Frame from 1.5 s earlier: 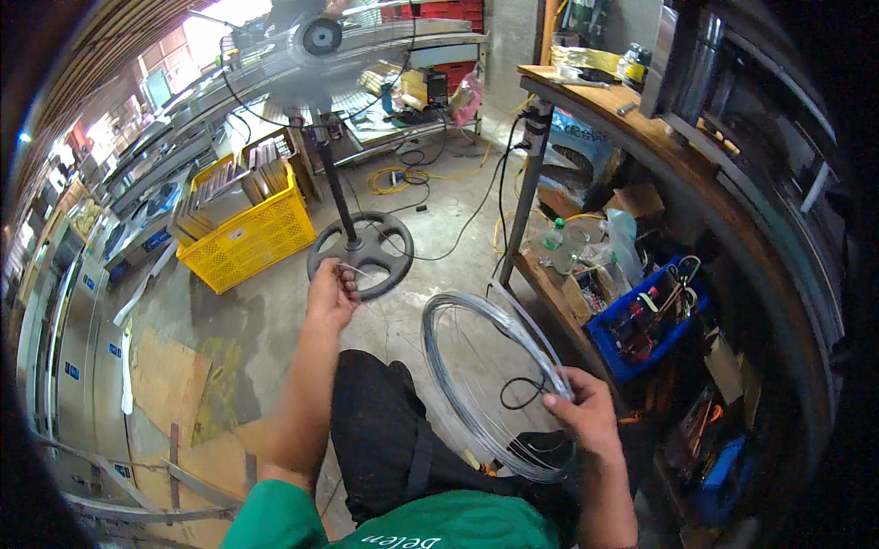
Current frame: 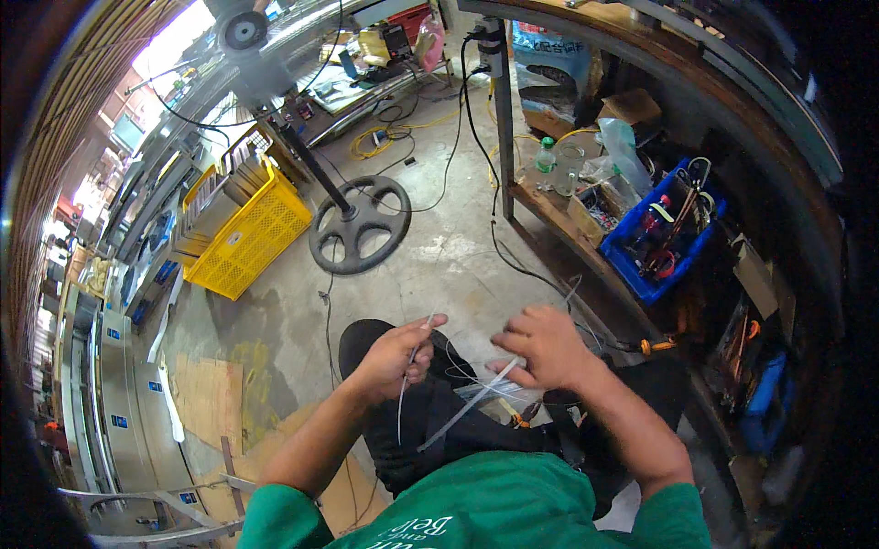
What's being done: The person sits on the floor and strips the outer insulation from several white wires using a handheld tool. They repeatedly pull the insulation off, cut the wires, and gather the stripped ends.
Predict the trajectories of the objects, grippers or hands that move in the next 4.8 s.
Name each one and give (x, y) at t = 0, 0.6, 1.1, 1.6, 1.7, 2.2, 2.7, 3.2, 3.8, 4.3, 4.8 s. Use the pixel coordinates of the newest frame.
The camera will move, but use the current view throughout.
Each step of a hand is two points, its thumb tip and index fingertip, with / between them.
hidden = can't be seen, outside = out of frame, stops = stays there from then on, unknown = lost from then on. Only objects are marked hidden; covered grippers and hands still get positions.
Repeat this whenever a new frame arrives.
long white wire strands: (460, 409) (414, 362) (435, 326) (441, 319) (443, 313) (400, 308) (391, 292) (390, 295) (406, 343) (413, 338) (394, 328)
left hand: (427, 327)/(444, 322) (425, 294)/(439, 309) (420, 354)/(439, 362) (416, 386)/(431, 383) (408, 391)/(420, 382) (341, 411)/(346, 405) (243, 391)/(250, 389) (234, 384)/(242, 383) (243, 395)/(250, 395) (224, 411)/(231, 409) (204, 426)/(209, 423)
right hand: (497, 369)/(503, 346) (434, 301)/(421, 283) (463, 272)/(466, 257) (470, 258)/(468, 245) (478, 264)/(468, 249) (442, 263)/(446, 247) (516, 257)/(516, 268) (523, 269)/(524, 272) (549, 323)/(548, 320) (568, 300)/(549, 296) (586, 286)/(539, 268)

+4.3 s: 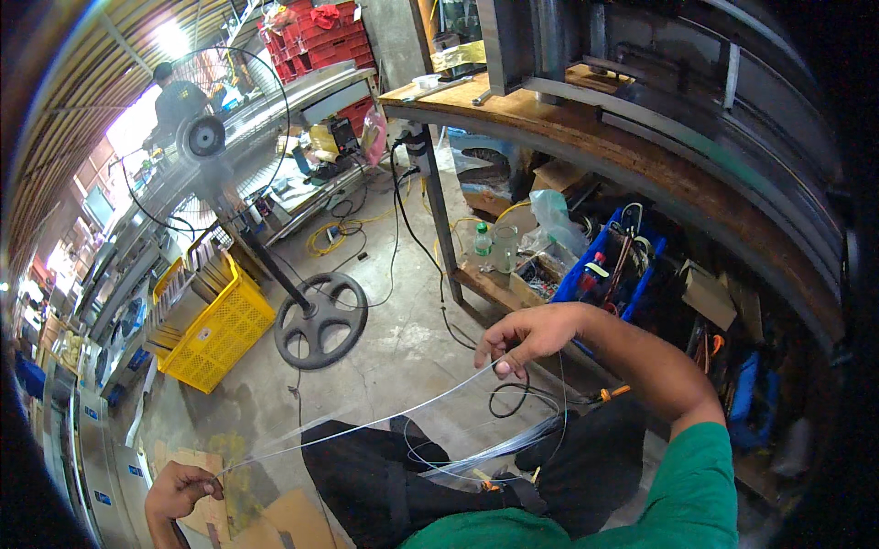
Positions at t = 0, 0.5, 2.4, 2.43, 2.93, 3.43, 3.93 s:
long white wire strands: (368, 424) (347, 417) (352, 465) (352, 463) (321, 406) (333, 402) (330, 359)
left hand: (210, 492)/(216, 490) (194, 503)/(198, 500) (230, 494)/(240, 486) (229, 491)/(238, 484) (197, 473)/(204, 470) (200, 469)/(211, 466) (192, 454)/(200, 452)
right hand: (498, 376)/(484, 374) (498, 366)/(462, 355) (545, 402)/(569, 388) (547, 397)/(566, 387) (521, 338)/(525, 324) (525, 334)/(521, 323) (501, 309)/(491, 290)

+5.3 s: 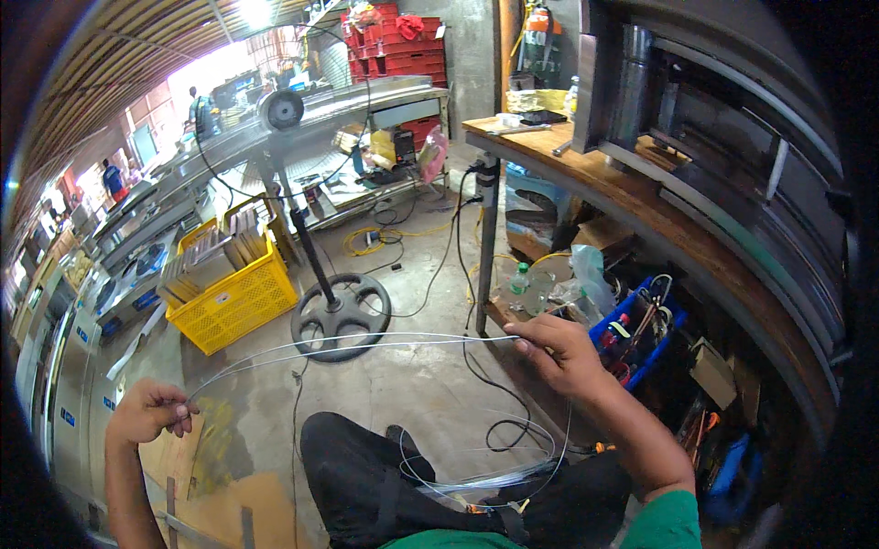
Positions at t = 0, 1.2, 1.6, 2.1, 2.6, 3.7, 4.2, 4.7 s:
long white wire strands: (354, 342) (423, 382) (413, 397) (414, 406) (412, 392) (517, 237) (546, 283) (514, 279)
left hand: (183, 413)/(189, 413) (259, 442)/(247, 400) (409, 408)/(405, 411) (416, 419)/(403, 418) (410, 401)/(399, 412) (506, 245)/(537, 221) (520, 291)/(572, 267) (508, 260)/(557, 241)
right hand: (519, 347)/(509, 331) (475, 381)/(466, 370) (440, 418)/(425, 403) (437, 420)/(419, 404) (435, 404)/(417, 386) (529, 245)/(519, 232) (531, 314)/(588, 237) (485, 362)/(519, 268)

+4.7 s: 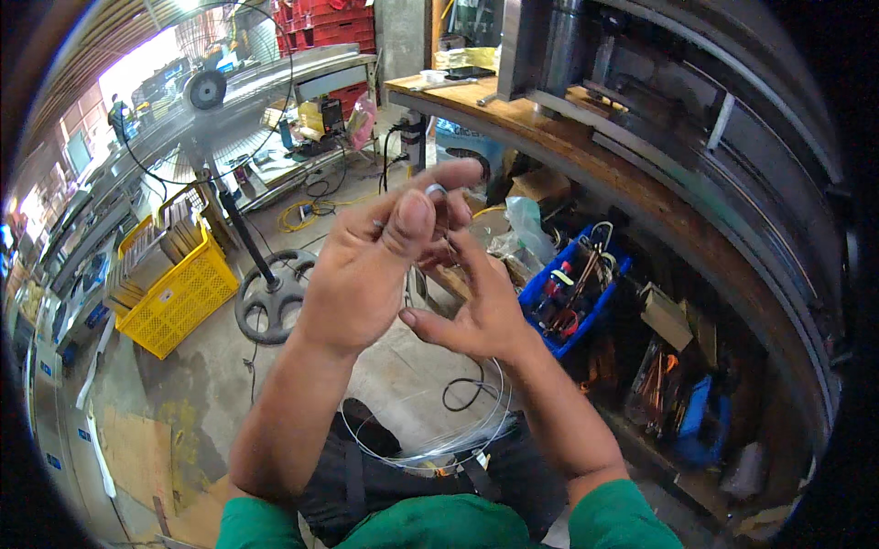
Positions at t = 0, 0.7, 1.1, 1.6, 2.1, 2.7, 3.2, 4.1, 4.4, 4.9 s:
long white wire strands: (426, 226) (369, 236) (353, 258) (335, 262) (350, 275) (373, 287) (428, 250) (449, 325) (464, 327) (463, 323)
short stripped piece of white insulation: hidden hidden hidden hidden hidden hidden (264, 277) (627, 232) (644, 274) (623, 369)
left hand: (406, 200)/(465, 181) (261, 118)/(323, 109) (226, 104)/(276, 104) (177, 125)/(203, 133) (212, 142)/(223, 186) (201, 190)/(212, 223) (193, 249)/(215, 251) (648, 205)/(620, 217) (666, 283)/(645, 270) (587, 401)/(601, 393)
right hand: (411, 317)/(436, 218) (445, 317)/(444, 312) (456, 341)/(453, 309) (450, 333)/(459, 318) (463, 345)/(468, 338) (461, 333)/(472, 341) (503, 328)/(506, 335) (463, 341)/(467, 349) (468, 344)/(471, 352) (469, 336)/(471, 343)

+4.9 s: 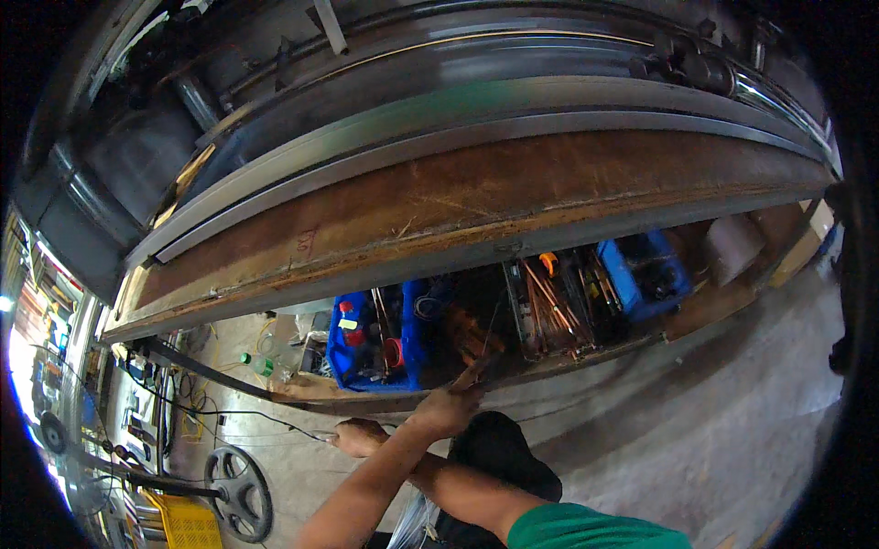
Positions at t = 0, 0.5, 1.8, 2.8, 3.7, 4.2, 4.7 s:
long white wire strands: (319, 434) (315, 435) (274, 513) outside (330, 533) (330, 523) (337, 533)
left hand: (476, 410)/(484, 387) (419, 329)/(410, 311) outside outside (326, 548)/outside (321, 541)/(325, 546) (329, 548)/outside
right hand: (331, 441)/(344, 438) (328, 441)/(339, 440) (342, 469)/(359, 455) (355, 507)/(365, 494) (345, 512)/(349, 509) (349, 500)/(345, 495) (350, 518)/(359, 510)

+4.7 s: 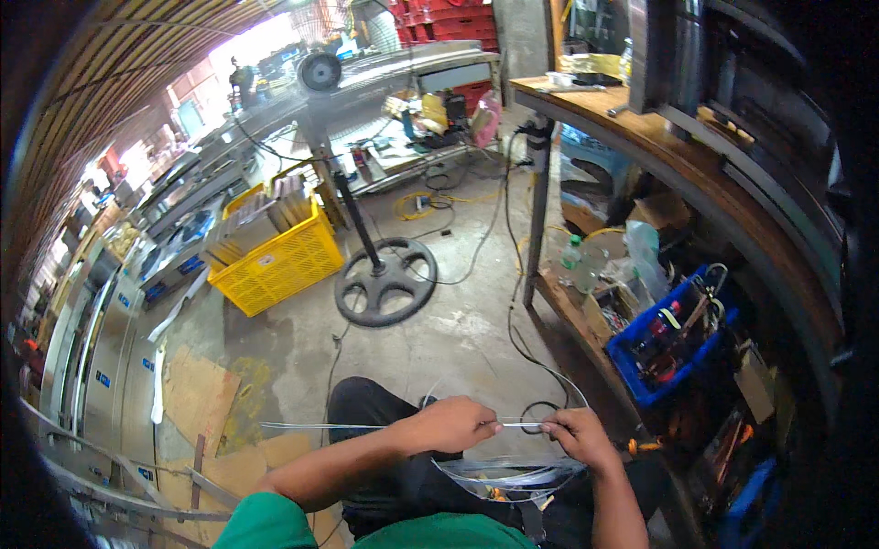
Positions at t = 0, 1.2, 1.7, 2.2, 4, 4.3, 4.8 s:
long white wire strands: (515, 425) (546, 419) (534, 422) (537, 411) (551, 410) (555, 402) (560, 398)
left hand: (499, 430)/(484, 431) (543, 417)/(528, 425) (534, 419)/(519, 426) (530, 410)/(517, 417) (550, 411)/(543, 409) (551, 402)/(549, 396) (555, 400)/(553, 393)
right hand: (543, 428)/(548, 430) (550, 425)/(555, 424) (541, 426)/(547, 424) (546, 416)/(543, 410) (558, 415)/(552, 411) (561, 406)/(555, 404) (565, 403)/(560, 400)

